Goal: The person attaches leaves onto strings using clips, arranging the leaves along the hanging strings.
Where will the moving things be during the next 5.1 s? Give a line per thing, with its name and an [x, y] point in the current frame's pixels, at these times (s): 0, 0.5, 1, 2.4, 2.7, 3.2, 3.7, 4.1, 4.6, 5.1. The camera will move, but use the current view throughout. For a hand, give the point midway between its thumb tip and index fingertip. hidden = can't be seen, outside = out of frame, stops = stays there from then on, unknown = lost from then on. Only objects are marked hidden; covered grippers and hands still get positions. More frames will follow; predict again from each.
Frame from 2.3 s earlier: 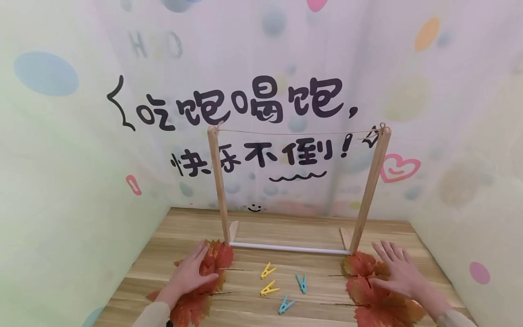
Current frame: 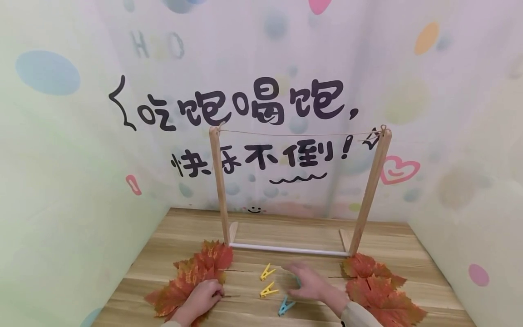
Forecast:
red-orange maple leaf: [173, 301] [174, 301] [180, 302] [197, 305] [201, 297] [207, 278] [215, 268] [224, 257] [233, 242] [244, 223]
yellow clothespin: [268, 291] [268, 291] [268, 291] [268, 292] [269, 289] [273, 283] [275, 273] [277, 258] [279, 239] [283, 226]
left hand: [223, 297] [223, 292] [223, 290] [223, 278] [223, 266] [225, 247] [228, 236] [235, 226] [242, 211] [249, 191]
right hand: [284, 278] [276, 287] [272, 289] [274, 293] [275, 290] [279, 283] [280, 272] [282, 257] [285, 238] [289, 226]

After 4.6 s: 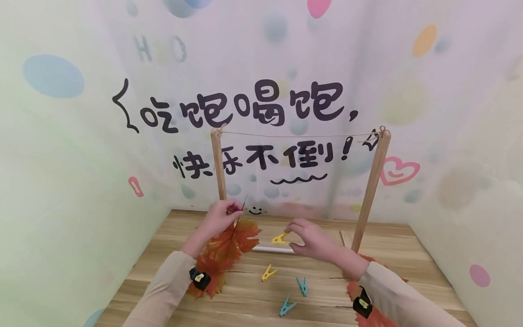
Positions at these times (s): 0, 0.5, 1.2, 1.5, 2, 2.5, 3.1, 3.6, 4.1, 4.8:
red-orange maple leaf: [235, 240] [245, 221] [251, 203] [251, 193] [249, 185] stops
yellow clothespin: [279, 239] [284, 226] [282, 207] [278, 197] [273, 177] [270, 156] [263, 136] [259, 131] [253, 127] [251, 131]
left hand: [243, 212] [250, 191] [253, 173] [249, 161] [247, 153] [245, 150] stops
right hand: [286, 238] [290, 226] [286, 205] [283, 195] [279, 176] [277, 155] [270, 133] [265, 128] [260, 123] [256, 127]

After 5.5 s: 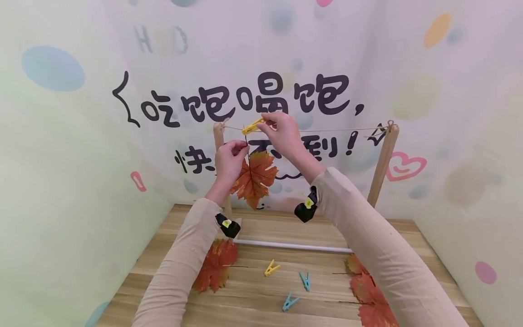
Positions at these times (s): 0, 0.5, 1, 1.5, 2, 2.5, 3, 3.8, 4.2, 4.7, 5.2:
left hand: [247, 145] [247, 147] [244, 146] [244, 157] [243, 184] [239, 217] [237, 242] [240, 261] [240, 265] [241, 267] [238, 258]
right hand: [258, 121] [260, 125] [266, 150] [277, 178] [296, 203] [310, 232] [314, 252] [311, 270] [301, 273] [294, 278] [290, 287]

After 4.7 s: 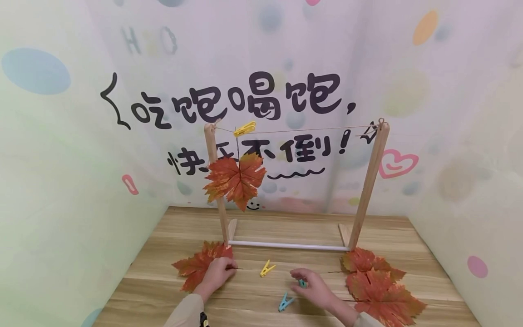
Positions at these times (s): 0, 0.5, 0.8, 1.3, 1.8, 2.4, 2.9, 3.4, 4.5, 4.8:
red-orange maple leaf: [201, 263] [195, 265] [209, 271] [234, 275] [251, 270] [264, 246] [270, 227] [275, 213] [272, 197] [271, 190]
blue clothespin: [285, 302] [285, 302] [285, 302] [285, 304] [284, 308] [293, 283] [303, 265] [303, 225] [306, 178] [303, 162]
left hand: [236, 269] [233, 260] [234, 253] [241, 246] [254, 242] [266, 219] [273, 205] [277, 190] [275, 159] [274, 152]
right hand: [289, 278] [285, 287] [286, 296] [289, 298] [288, 305] [298, 280] [308, 262] [310, 223] [314, 175] [311, 161]

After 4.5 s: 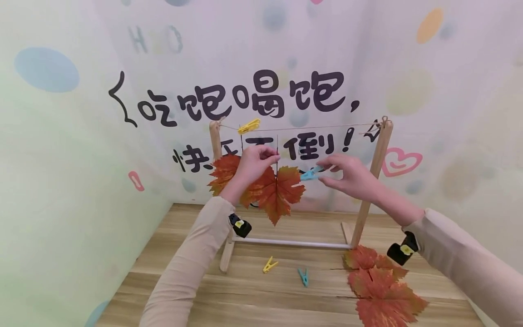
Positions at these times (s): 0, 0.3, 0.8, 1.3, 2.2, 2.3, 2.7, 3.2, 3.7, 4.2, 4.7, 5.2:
red-orange maple leaf: [276, 193] [275, 186] [279, 184] [281, 180] [281, 179] [280, 179] [279, 177] [279, 176] [277, 180] stops
blue clothespin: [310, 175] [306, 159] [295, 136] [293, 127] [287, 126] [287, 126] [284, 127] stops
left hand: [278, 157] [278, 149] [280, 146] [281, 144] [280, 144] [279, 144] [277, 144] [278, 143] [275, 147] [272, 159] [269, 181] [269, 202]
right hand: [317, 173] [314, 158] [303, 135] [299, 123] [293, 122] [292, 122] [290, 123] [288, 121] [304, 129] [320, 173] [331, 207] [340, 239]

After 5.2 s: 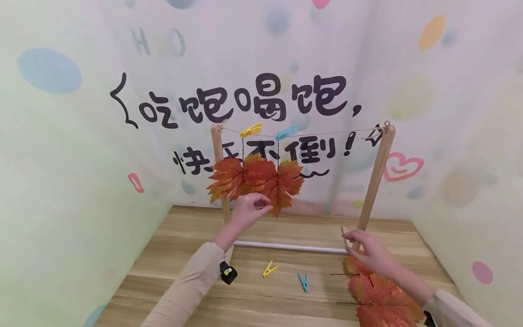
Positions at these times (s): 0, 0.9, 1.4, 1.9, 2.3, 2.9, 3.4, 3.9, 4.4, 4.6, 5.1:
red-orange maple leaf: [383, 302] [383, 302] [383, 302] [398, 306] [400, 310] [404, 298] [403, 293] [400, 295] [399, 295] [398, 294] [397, 291]
blue clothespin: [303, 282] [303, 282] [303, 282] [303, 282] [303, 282] [303, 282] [306, 284] [307, 285] [303, 286] [302, 280] [303, 259]
left hand: [270, 205] [279, 229] [281, 241] [285, 254] [288, 262] [299, 276] [304, 277] [304, 280] [300, 278] [300, 273] [300, 257]
right hand: [342, 244] [347, 286] [345, 303] [346, 307] [347, 303] [349, 291] [348, 287] [346, 289] [344, 287] [343, 286] [342, 276]

